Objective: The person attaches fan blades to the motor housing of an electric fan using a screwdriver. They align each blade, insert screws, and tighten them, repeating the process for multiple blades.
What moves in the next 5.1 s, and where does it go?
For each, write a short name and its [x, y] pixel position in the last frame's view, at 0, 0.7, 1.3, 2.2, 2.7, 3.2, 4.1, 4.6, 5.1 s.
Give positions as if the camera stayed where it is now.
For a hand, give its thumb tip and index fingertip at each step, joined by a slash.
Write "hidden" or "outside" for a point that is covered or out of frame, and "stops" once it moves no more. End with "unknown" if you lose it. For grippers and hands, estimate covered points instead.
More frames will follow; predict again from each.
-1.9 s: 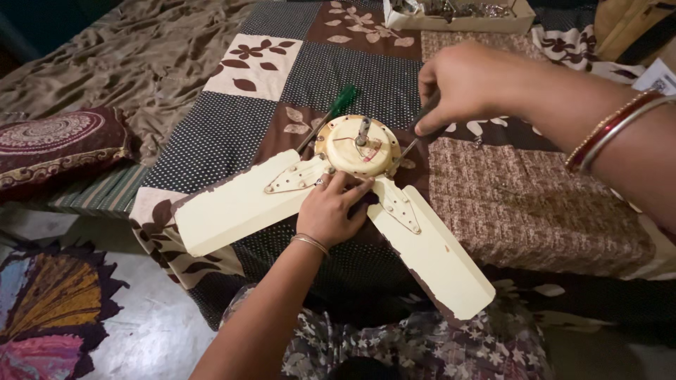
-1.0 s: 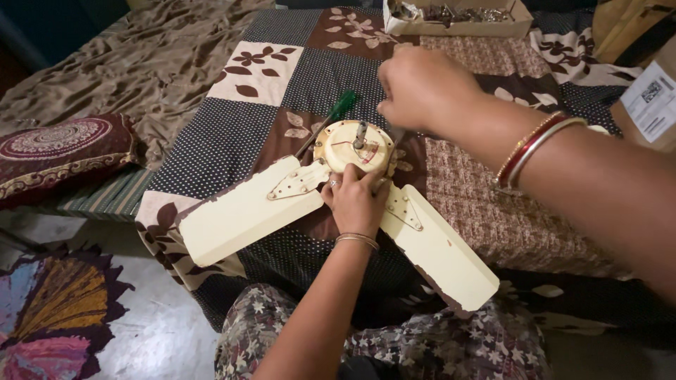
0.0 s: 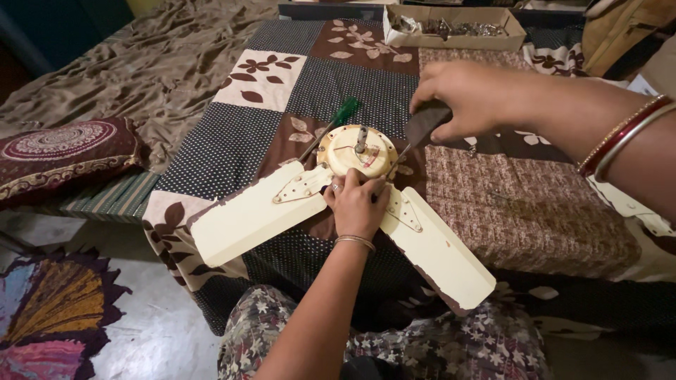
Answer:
cream fan motor with two attached blades: [357, 154] [357, 155] [357, 153] [359, 158] [360, 161] [367, 163] [368, 166] [377, 156] [376, 152]
screwdriver with flat dark handle: [416, 135] [419, 134] [402, 145] [453, 143] [438, 177] [442, 177] [441, 177] stops
left hand: [389, 189]/[384, 183] [389, 190]/[385, 182] [389, 189]/[385, 177] [390, 191]/[387, 179] [403, 204]/[414, 189] [404, 206]/[395, 210] [385, 197]/[338, 161] [380, 189]/[348, 147] [411, 202]/[426, 169]
right hand: [438, 138]/[415, 106] [432, 137]/[425, 106] [418, 140]/[417, 138] [464, 167]/[464, 148] [442, 195]/[455, 171] [451, 190]/[457, 173] [445, 197]/[451, 176] [444, 199]/[455, 176] [446, 192]/[463, 172]

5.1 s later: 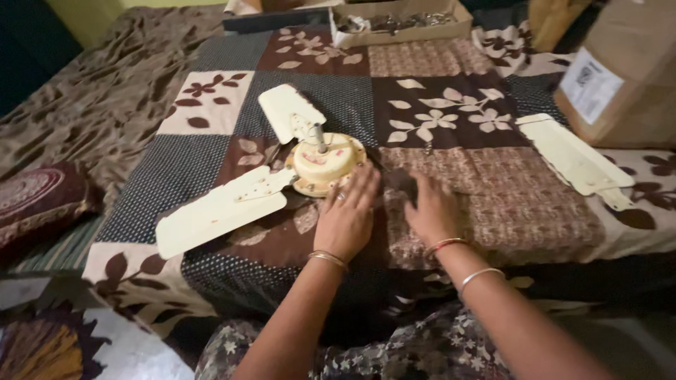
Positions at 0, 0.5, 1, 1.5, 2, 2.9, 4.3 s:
cream fan blade with chipped edge: [574, 156] [574, 156] [566, 151] [564, 152] [464, 153] [392, 257] [395, 256]
left hand: [366, 209]/[375, 174] [370, 210]/[371, 201] [371, 208]/[369, 198] [370, 208]/[368, 197] [350, 189]/[353, 196] [343, 197]/[346, 204] [341, 198]/[347, 203]
right hand: [402, 194]/[416, 170] [469, 164]/[488, 151] [546, 187]/[592, 160] [542, 166]/[589, 138] [382, 180]/[424, 141] [387, 190]/[379, 183] [379, 194]/[370, 183]

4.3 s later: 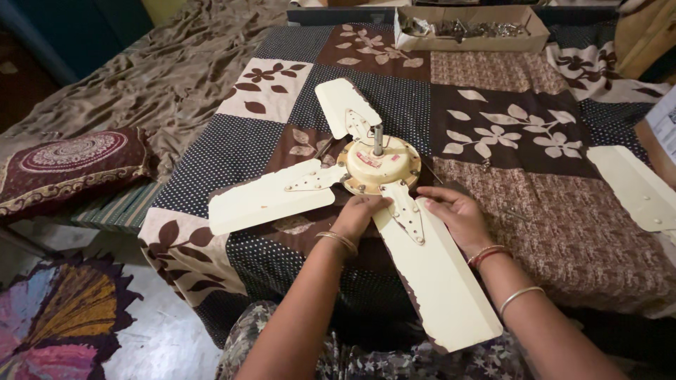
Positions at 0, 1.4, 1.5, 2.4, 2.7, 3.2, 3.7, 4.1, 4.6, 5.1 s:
small metal washer: hidden hidden hidden [506, 219] [506, 202] [405, 183] stops
left hand: [387, 201]/[392, 208] [392, 195]/[394, 212] [392, 198]/[395, 213] [395, 195]/[398, 205] [395, 196]/[397, 208] [397, 197]/[398, 212] stops
right hand: [427, 203]/[419, 191] [425, 207]/[416, 200] [436, 202]/[427, 194] [513, 225]/[506, 216] [509, 212]/[506, 206] [405, 185]/[405, 168] stops

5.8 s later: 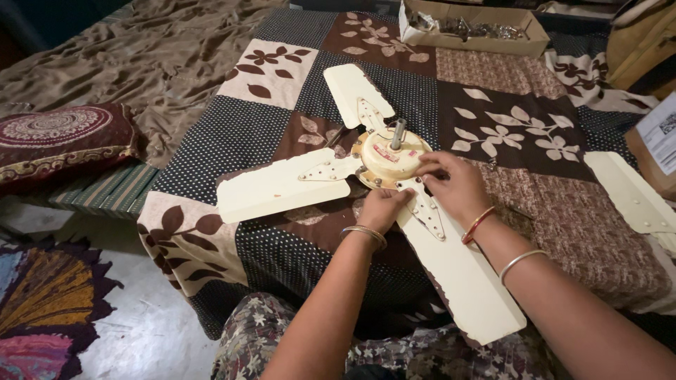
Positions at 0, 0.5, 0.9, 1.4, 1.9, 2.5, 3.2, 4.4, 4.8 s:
small metal washer: hidden hidden [512, 221] [401, 184] stops
short metal screw: hidden hidden hidden hidden hidden hidden hidden [490, 167] [469, 160]
right hand: [424, 178]/[422, 159] [512, 215]/[509, 207] [514, 227]/[516, 223] [412, 186]/[409, 178] [408, 187]/[401, 178] [422, 187]/[402, 183] [437, 166]/[422, 161] [494, 177]/[490, 171] [471, 163]/[470, 158]

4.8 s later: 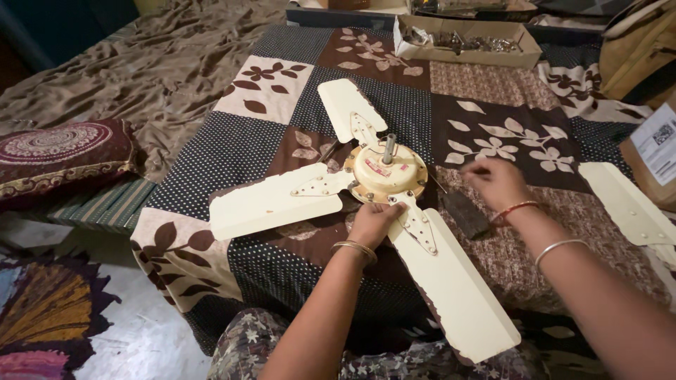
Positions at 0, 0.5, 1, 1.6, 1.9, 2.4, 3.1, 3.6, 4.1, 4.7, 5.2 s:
short metal screw: [463, 173] [409, 193] [424, 188] [414, 191] [410, 192] [412, 192] [411, 192] [412, 192] [421, 205] [419, 200] [426, 199]
right hand: [464, 176]/[463, 171] [415, 192]/[410, 186] [433, 194]/[429, 188] [430, 193]/[426, 186] [418, 195]/[411, 189] [421, 198]/[418, 190] [414, 196]/[413, 190] [417, 196]/[413, 189] [431, 219]/[422, 207] [432, 213]/[420, 202] [431, 209]/[425, 201]

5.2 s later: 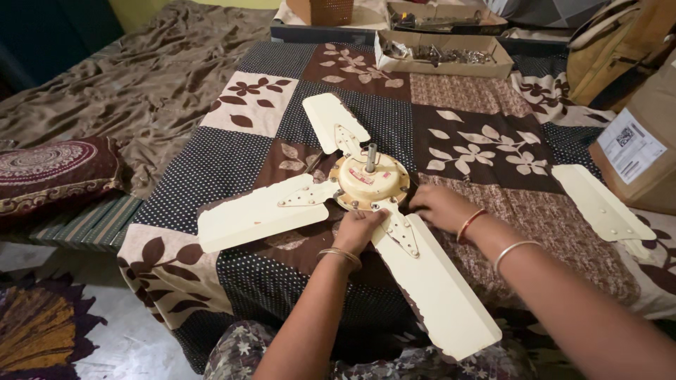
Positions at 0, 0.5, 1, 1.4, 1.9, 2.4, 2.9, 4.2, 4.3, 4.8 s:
short metal screw: [410, 206] [393, 195] stops
right hand: [414, 216]/[409, 208] [398, 195]/[392, 187] [398, 199]/[393, 190] [397, 198]/[392, 190] [396, 201]/[390, 193] [396, 201]/[388, 195] [397, 201]/[391, 194] [392, 202]/[392, 197] [392, 202]/[394, 197] [477, 168]/[476, 162]

